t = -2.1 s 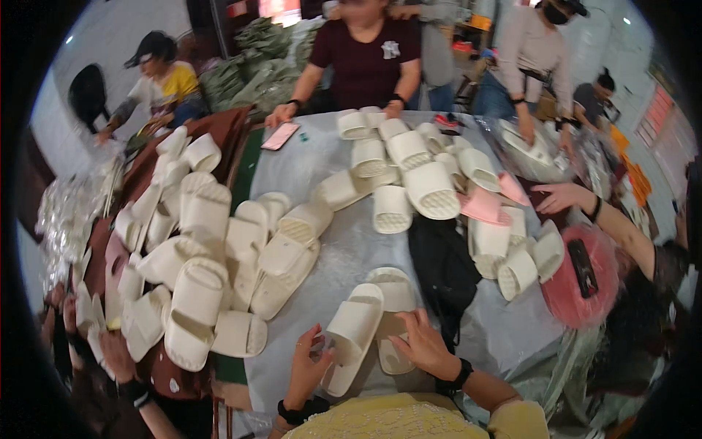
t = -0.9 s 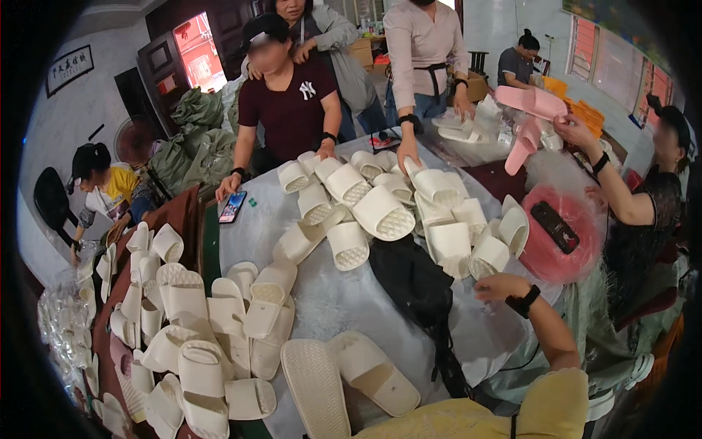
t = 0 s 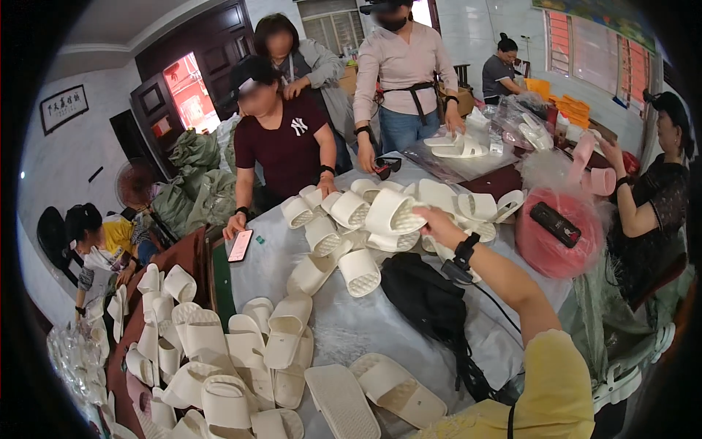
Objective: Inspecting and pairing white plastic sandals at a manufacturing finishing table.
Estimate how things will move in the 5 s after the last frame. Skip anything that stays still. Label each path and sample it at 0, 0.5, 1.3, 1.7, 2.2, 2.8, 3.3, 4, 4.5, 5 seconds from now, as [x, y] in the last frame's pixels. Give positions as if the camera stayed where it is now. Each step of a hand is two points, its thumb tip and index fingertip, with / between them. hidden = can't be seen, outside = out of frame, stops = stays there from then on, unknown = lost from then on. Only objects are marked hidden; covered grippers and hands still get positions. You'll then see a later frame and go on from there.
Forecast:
white slide sandal: [342, 404] [338, 404] [336, 404] [345, 397] [345, 405] [322, 418] [342, 382] [360, 357] [361, 400] [359, 393]
white slide sandal: [397, 390] [397, 390] [397, 390] [397, 390] [397, 390] [390, 385] [426, 361] [429, 363] [408, 374] [411, 377]
white slide sandal: [394, 213] [499, 173] [492, 177] [492, 177] hidden hidden hidden hidden hidden hidden
white slide sandal: [359, 270] [359, 270] [349, 202] [504, 116] hidden hidden hidden hidden hidden hidden
left hand: [305, 351]/[322, 343] [333, 349]/[352, 339] [346, 300]/[366, 290] [356, 291]/[376, 281] [337, 395]/[353, 384] [335, 413]/[349, 405] [326, 409]/[374, 380] [374, 370]/[369, 370] [373, 417]/[373, 411] outside
right hand: [415, 210]/[416, 219] [485, 181]/[483, 195] [357, 226]/[354, 191] [494, 131]/[523, 119] [431, 360]/[413, 342] [402, 368]/[376, 348] [436, 338]/[416, 308] [442, 369]/[434, 326] [417, 382]/[401, 351] [425, 383]/[414, 362]

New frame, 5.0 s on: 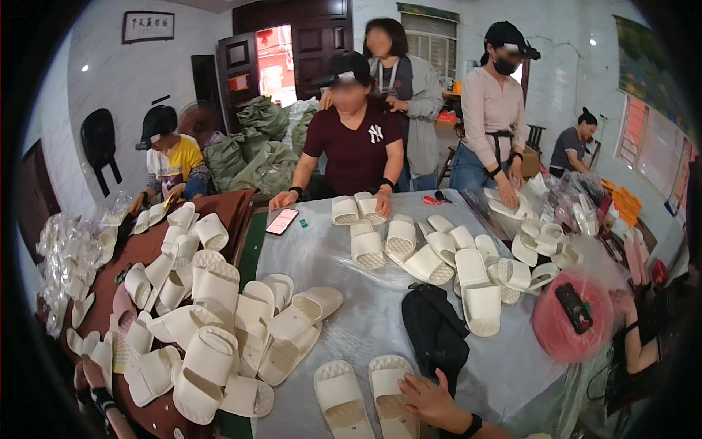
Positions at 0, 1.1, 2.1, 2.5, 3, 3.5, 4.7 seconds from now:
white slide sandal: [342, 404] [342, 404] [342, 404] [346, 388] [336, 392] [332, 403] [332, 403]
white slide sandal: [394, 398] hidden [393, 381] [378, 389] [383, 401] stops
white slide sandal: [205, 373] [205, 373] [205, 373] [205, 373] [205, 373] [205, 373] [232, 278]
left hand: outside/[302, 434] [340, 391]/[343, 375] [310, 423]/[305, 410] [355, 432]/[326, 400] [359, 436]/[325, 404] [250, 427]/[205, 428] [228, 326]/[200, 283]
right hand: [403, 408]/[402, 385] [410, 401]/[408, 389] [399, 410]/[397, 395] [387, 416]/[385, 402] [404, 409]/[398, 387] [376, 344]/[375, 336] [543, 343]/[533, 344]

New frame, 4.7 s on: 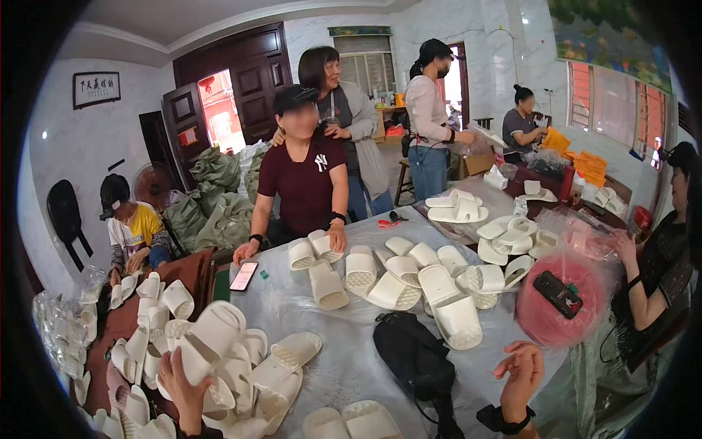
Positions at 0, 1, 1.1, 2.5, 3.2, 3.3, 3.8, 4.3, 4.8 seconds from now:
white slide sandal: [326, 426] [326, 426] [326, 426] [326, 426] [326, 426] [326, 426] [326, 426] outside outside
white slide sandal: [205, 346] [266, 339] stops
left hand: [215, 390]/[179, 355] [240, 430]/[226, 419] [235, 425]/[221, 413] outside outside outside outside outside outside
right hand: [527, 350]/[516, 353] [426, 405]/[418, 415] [428, 404]/[420, 413] [457, 407]/[459, 419] [418, 432]/[412, 432] [413, 433]/[408, 434] [332, 415]/[331, 414] [338, 427]/[327, 417] [330, 415]/[331, 413]

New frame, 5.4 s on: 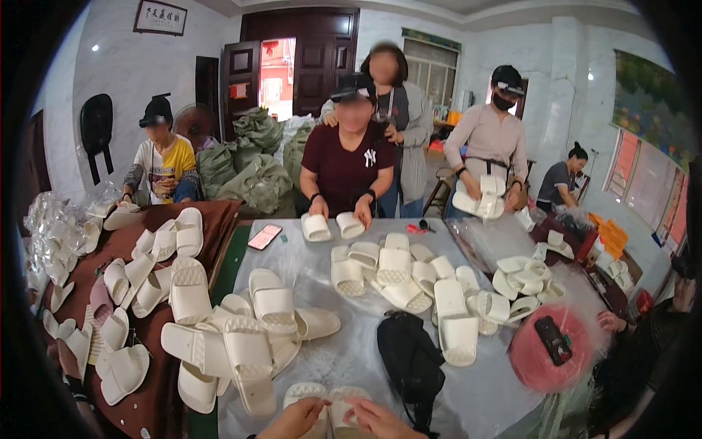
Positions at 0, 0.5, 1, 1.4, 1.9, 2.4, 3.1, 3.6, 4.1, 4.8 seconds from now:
white slide sandal: [350, 410] [357, 413] [363, 411] [368, 412] [365, 420] [369, 419] [369, 423] stops
left hand: [323, 409]/[327, 405] [350, 401]/[352, 398] [353, 404]/[354, 408] [358, 418]/[351, 411] [360, 410]/[358, 418] [361, 417]/[360, 423] [363, 419]/[363, 421] [365, 419]/[364, 421] [361, 420]/[358, 423] [360, 421]/[366, 422]
right hand: [354, 410]/[346, 404] [367, 432]/[354, 438] [353, 426]/[349, 412] [359, 431]/[355, 419] outside/[343, 431] [355, 433]/[350, 418] [359, 432]/[351, 426] [358, 431]/[353, 425] outside/[355, 436] outside/[363, 437]

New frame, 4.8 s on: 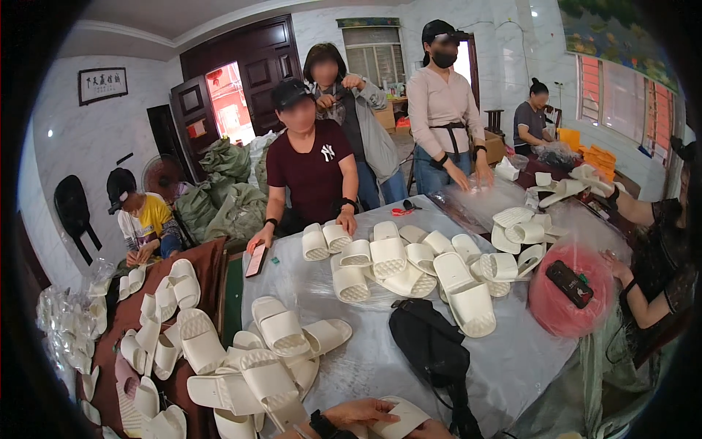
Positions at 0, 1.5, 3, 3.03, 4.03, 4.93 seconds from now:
white slide sandal: [399, 419] [379, 417] stops
left hand: [398, 417]/[405, 416] [369, 407]/[363, 399] [381, 416]/[376, 409] [381, 416]/[377, 409] [374, 404]/[375, 402] [373, 405]/[376, 404]
right hand: outside/[408, 431] [379, 401]/[374, 402] [378, 420]/[373, 415] [378, 422]/[373, 415] [390, 395]/[385, 390] [386, 404]/[382, 398]

